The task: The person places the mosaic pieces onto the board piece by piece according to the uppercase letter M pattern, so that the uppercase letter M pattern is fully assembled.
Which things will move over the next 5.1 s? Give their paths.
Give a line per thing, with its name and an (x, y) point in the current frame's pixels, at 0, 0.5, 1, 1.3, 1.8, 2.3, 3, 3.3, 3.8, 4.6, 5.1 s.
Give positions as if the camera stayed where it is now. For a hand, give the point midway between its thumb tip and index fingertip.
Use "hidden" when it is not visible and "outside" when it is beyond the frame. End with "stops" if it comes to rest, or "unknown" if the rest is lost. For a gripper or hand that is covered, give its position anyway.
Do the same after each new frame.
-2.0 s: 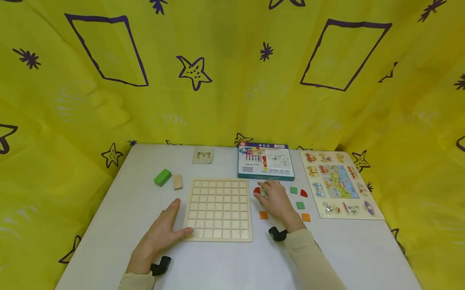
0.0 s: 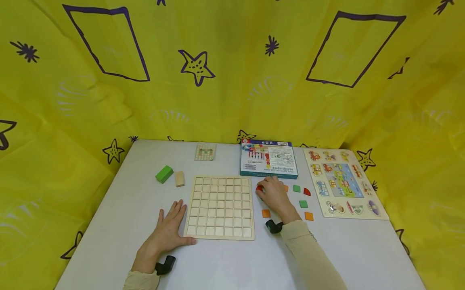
red quarter-circle mosaic piece: (259, 188) (259, 188) (259, 188) (258, 187) (255, 186) (246, 185) (233, 189) (227, 192) (216, 194) (207, 195) (205, 195)
right hand: (260, 190) (260, 190) (260, 190) (260, 191) (257, 188) (248, 186) (234, 190) (228, 193) (217, 195) (208, 195) (207, 195)

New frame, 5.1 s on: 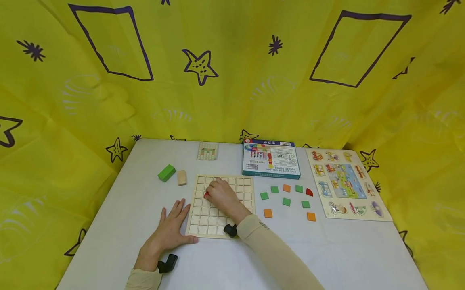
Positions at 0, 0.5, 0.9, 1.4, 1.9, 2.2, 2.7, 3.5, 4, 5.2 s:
right hand: (209, 194) (209, 194) (208, 195) (216, 189) (229, 186) (238, 185) (263, 186) (277, 191) (277, 191) (274, 188)

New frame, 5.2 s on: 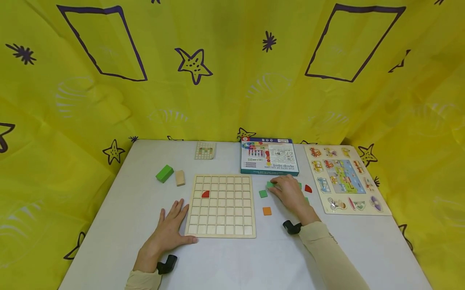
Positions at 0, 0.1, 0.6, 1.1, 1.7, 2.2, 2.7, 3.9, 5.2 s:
green square mosaic piece: (270, 185) (269, 185) (265, 184) (259, 184) (245, 187) (231, 188) (224, 190) (214, 193) (214, 194)
right hand: (273, 186) (272, 186) (268, 185) (262, 186) (247, 189) (234, 190) (227, 192) (217, 194) (216, 195)

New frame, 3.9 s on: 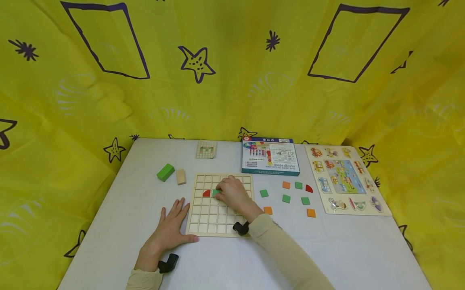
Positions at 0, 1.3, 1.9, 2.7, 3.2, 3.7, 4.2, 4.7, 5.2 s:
right hand: (218, 194) (218, 194) (218, 193) (231, 186) (247, 183) (268, 180) (286, 179) (290, 183) (289, 186)

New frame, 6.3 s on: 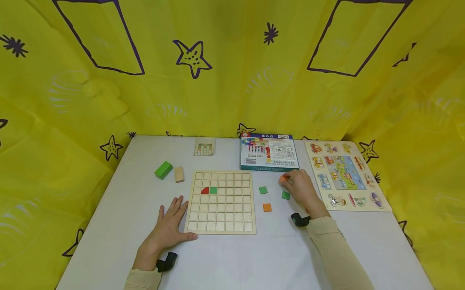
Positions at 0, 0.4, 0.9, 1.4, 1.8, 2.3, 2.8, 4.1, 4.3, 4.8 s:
orange square mosaic piece: (283, 180) (279, 180) (272, 180) (266, 180) (261, 179) (253, 182) (245, 185) (228, 189) (226, 190) (225, 191)
right hand: (285, 179) (282, 180) (274, 180) (268, 180) (262, 181) (254, 182) (246, 185) (229, 191) stops

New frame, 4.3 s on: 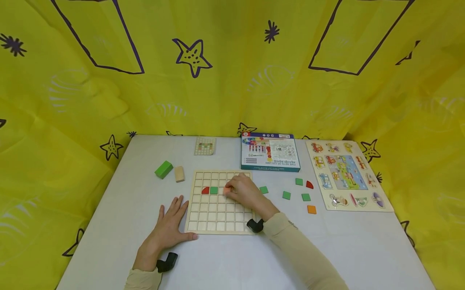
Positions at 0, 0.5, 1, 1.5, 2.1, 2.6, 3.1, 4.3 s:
right hand: (228, 191) (226, 191) (225, 191) (224, 191) (224, 191) (223, 191) (231, 188) (268, 181)

